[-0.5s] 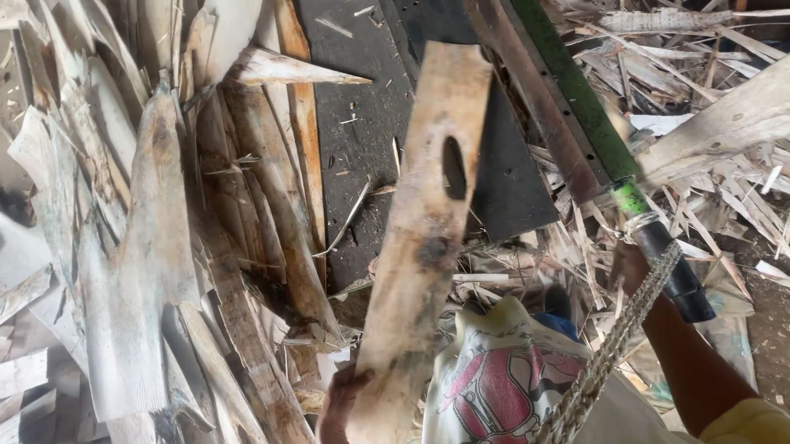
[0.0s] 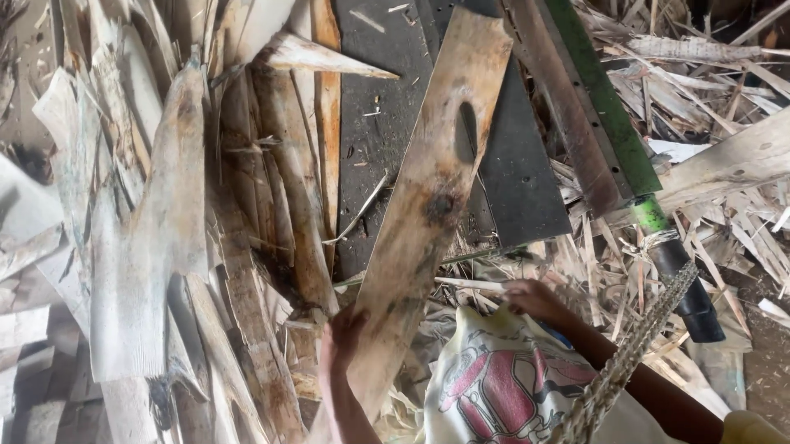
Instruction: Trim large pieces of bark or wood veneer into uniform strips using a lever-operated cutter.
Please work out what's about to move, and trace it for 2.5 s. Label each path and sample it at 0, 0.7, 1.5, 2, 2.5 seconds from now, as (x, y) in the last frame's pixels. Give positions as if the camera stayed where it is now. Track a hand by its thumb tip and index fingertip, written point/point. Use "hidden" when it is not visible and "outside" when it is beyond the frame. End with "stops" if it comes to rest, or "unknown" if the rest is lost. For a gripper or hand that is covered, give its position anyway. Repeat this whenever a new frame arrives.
long wood veneer strip with oval hole: (420, 237) (430, 168) (388, 194) (407, 180) (349, 204)
left hand: (365, 311)/(357, 295) (388, 238)/(384, 230) (385, 205)/(381, 199) (414, 196)/(408, 192) (371, 208)/(365, 211)
right hand: (508, 296)/(507, 288) (483, 280)/(478, 266) (574, 278)/(569, 274) (665, 258)/(641, 257) (643, 299)/(651, 250)

